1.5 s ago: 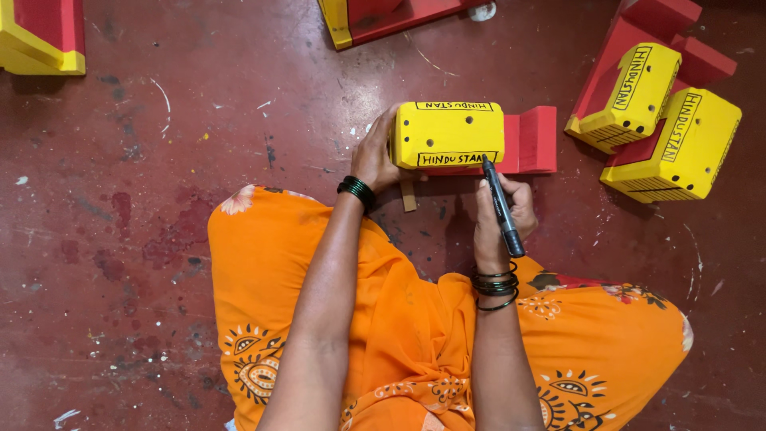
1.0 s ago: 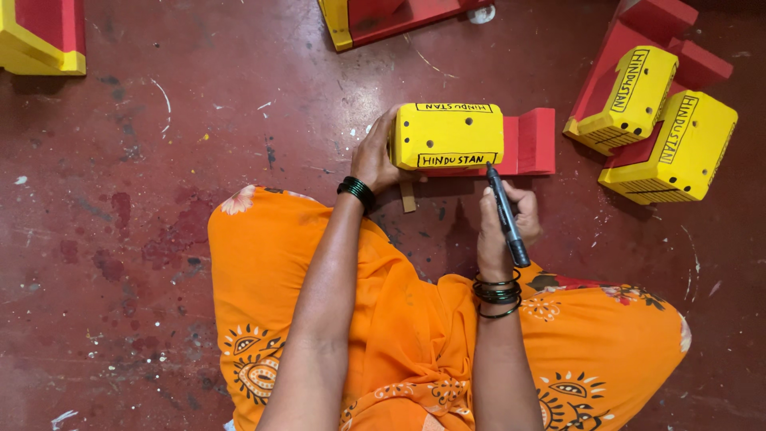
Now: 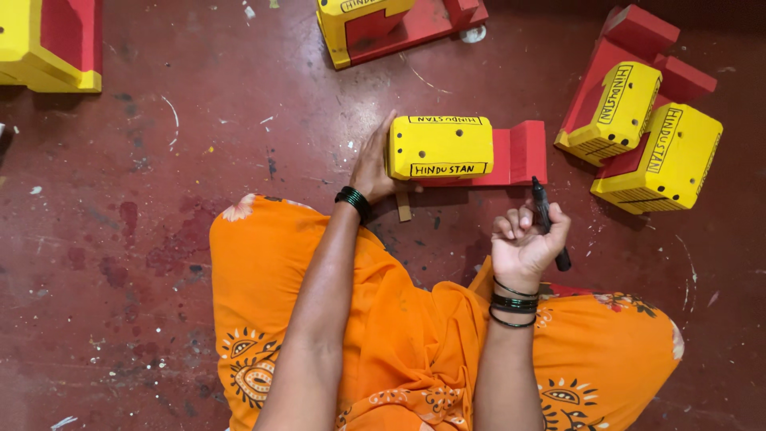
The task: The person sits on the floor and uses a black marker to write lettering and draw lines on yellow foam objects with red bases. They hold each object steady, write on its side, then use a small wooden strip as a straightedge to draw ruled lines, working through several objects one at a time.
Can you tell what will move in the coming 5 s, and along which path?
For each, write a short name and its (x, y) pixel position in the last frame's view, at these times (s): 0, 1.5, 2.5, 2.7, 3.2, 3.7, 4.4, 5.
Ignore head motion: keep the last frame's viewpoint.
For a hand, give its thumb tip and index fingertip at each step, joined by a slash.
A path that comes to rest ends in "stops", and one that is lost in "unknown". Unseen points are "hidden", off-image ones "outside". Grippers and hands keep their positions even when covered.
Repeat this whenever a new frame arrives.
black marker pen: (549, 223) (591, 249) (667, 255) (638, 242) (570, 154) (621, 165) (626, 80) (618, 73)
large yellow and red toy truck: (454, 150) (496, 168) (542, 150) (562, 131) (572, 115) (589, 114) (572, 91) (567, 85)
small yellow and red toy truck: (395, 22) (395, 22) (395, 22) (395, 22) (395, 22) (407, 8) (373, 87) (408, 168)
left hand: (420, 192)/(392, 110) (496, 194)/(452, 115) (532, 216)/(458, 121) (552, 193)/(491, 109) (540, 163)/(510, 107) (389, 43)/outside (329, 107)/(331, 35) (358, 167)/(386, 116)
right hand: (558, 205)/(534, 208) (599, 224)/(580, 219) (688, 234)/(672, 217) (643, 213)/(657, 204) (567, 117)/(599, 125) (628, 125)/(658, 139) (637, 44)/(666, 42) (630, 38)/(666, 32)

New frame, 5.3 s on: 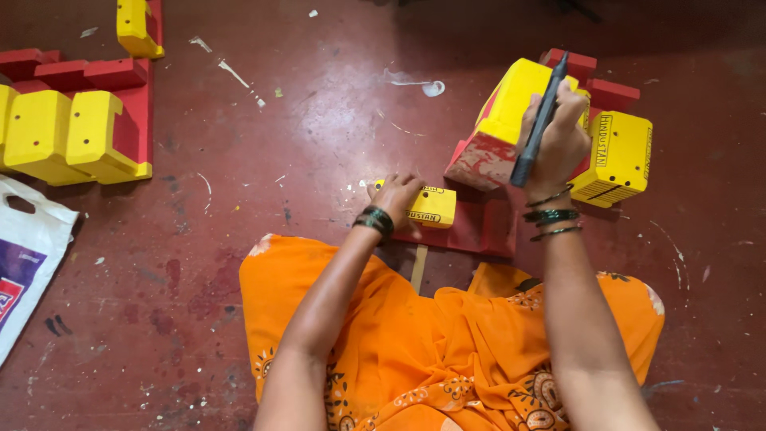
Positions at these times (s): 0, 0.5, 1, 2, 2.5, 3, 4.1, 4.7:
black marker pen: (541, 120) (630, 171) (555, 164) (508, 171) (547, 203) (552, 223) (498, 273) (483, 271)
large yellow and red toy truck: (503, 122) (513, 145) (470, 159) (424, 170) (421, 163) stops
small wooden strip: (419, 268) (419, 268) (419, 268) (419, 268) (419, 263) (459, 259) (417, 197) (418, 194)
left hand: (416, 239)/(425, 173) (496, 206)/(479, 123) (455, 181)/(445, 118) (426, 241)/(399, 153) (421, 266)/(407, 261) (452, 274)/(447, 252) (414, 205)/(407, 186) (416, 201)/(409, 186)
right hand: (539, 94)/(562, 87) (645, 145)/(633, 144) (566, 135)/(521, 120) (517, 150)/(476, 140) (559, 179)/(519, 180) (560, 202)/(542, 202) (472, 257)/(489, 252) (456, 251)/(470, 247)

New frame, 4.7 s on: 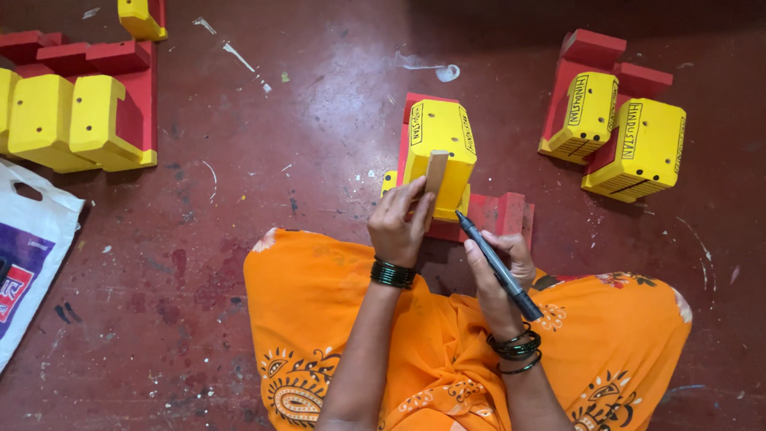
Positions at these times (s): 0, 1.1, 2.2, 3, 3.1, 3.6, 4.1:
black marker pen: (498, 266) (489, 227) (468, 229) (463, 222) (463, 221) (461, 231) (454, 248)
left hand: (429, 192)/(421, 176) (429, 192)/(373, 152) (430, 193)/(402, 187) stops
right hand: (470, 245)/(484, 241) (473, 212)/(494, 205) (455, 213)/(473, 209) (451, 205)/(467, 203) (452, 205)/(467, 202) (450, 212)/(464, 211) (445, 232)/(457, 230)

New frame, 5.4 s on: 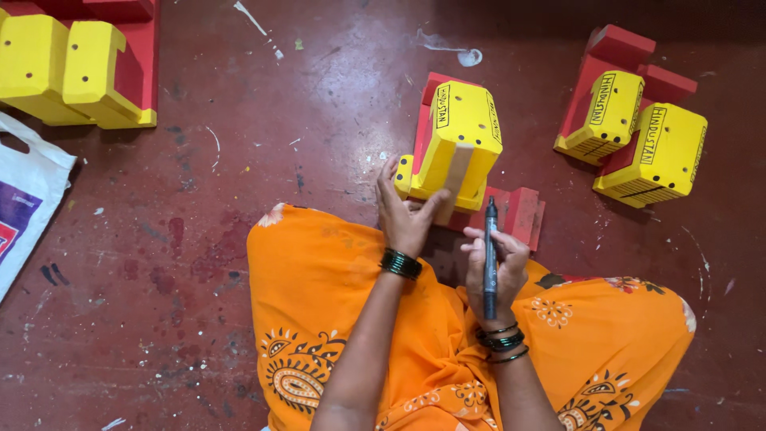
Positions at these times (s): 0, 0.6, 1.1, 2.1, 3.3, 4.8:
black marker pen: (491, 257) (512, 254) (529, 260) (568, 181) (585, 181) (496, 191)
small wooden strip: (454, 184) (450, 204) (456, 218) (472, 159) (477, 159) (463, 161)
left hand: (447, 191)/(393, 155) (445, 210)/(422, 200) (443, 221)/(441, 205) (480, 172)/(417, 144) (494, 173)/(417, 147) (477, 176)/(414, 153)
right hand: (479, 241)/(494, 234) (500, 238)/(506, 231) (492, 248)/(521, 237) (525, 171)/(557, 156) (577, 162)/(580, 141) (474, 181)/(484, 170)

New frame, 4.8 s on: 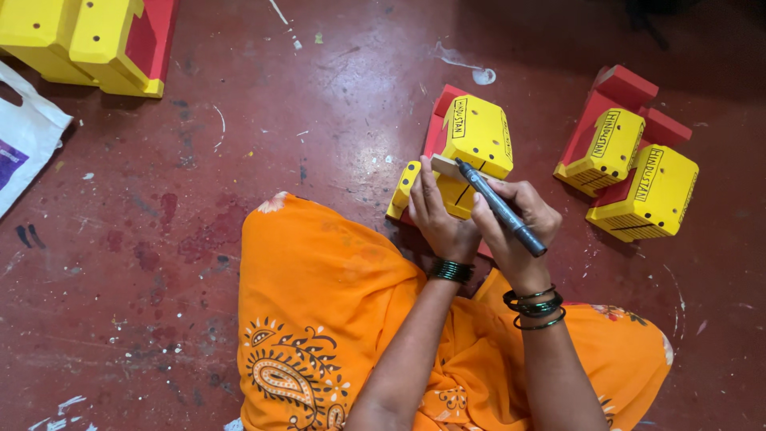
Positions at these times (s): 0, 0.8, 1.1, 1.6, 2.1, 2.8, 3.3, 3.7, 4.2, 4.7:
black marker pen: (500, 207) (511, 215) (526, 224) (569, 230) (545, 231) (544, 223) (543, 224) (512, 245) (482, 219) (480, 216)
small wooden strip: (469, 175) (474, 177) (479, 178) (475, 181) (466, 190) (466, 185) (464, 186) (466, 185) stops
left hand: (481, 191)/(422, 160) (491, 196)/(421, 160) (489, 193)/(418, 159) (488, 193)/(415, 158) (479, 203)/(407, 168) (480, 197)/(407, 162) (479, 199)/(408, 164) (480, 199)/(409, 165) (462, 200)/(412, 164) (461, 197)/(412, 164)
right hand: (480, 195)/(491, 185) (490, 204)/(505, 192) (506, 210)/(520, 204) (551, 208)/(560, 196) (513, 214)/(532, 203) (513, 205)/(533, 194) (513, 206)/(531, 196) (500, 232)/(517, 211) (463, 210)/(481, 204) (463, 207)/(479, 202)

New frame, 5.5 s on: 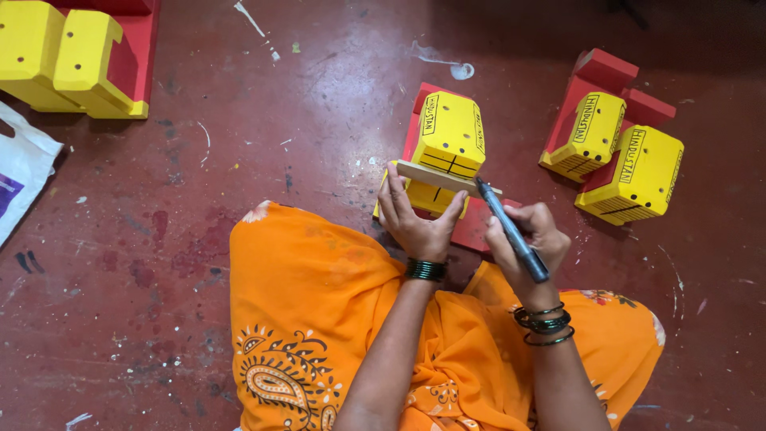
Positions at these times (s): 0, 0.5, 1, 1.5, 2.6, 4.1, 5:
black marker pen: (511, 229) (522, 219) (519, 220) (521, 220) (462, 213) (522, 218) (524, 223)
small wooden strip: (449, 181) (445, 186) (443, 188) (444, 189) (446, 188) (444, 188) (443, 195)
left hand: (463, 193)/(390, 165) (460, 196)/(388, 169) (456, 199)/(385, 171) (459, 198)/(386, 170) (445, 197)/(388, 171) (457, 199)/(384, 171) (455, 205)/(384, 177)
right hand: (494, 218)/(509, 213) (497, 206)/(512, 194) (494, 207)/(509, 195) (500, 203)/(514, 192) (446, 207)/(456, 195) (491, 207)/(506, 196) (499, 211)/(513, 201)

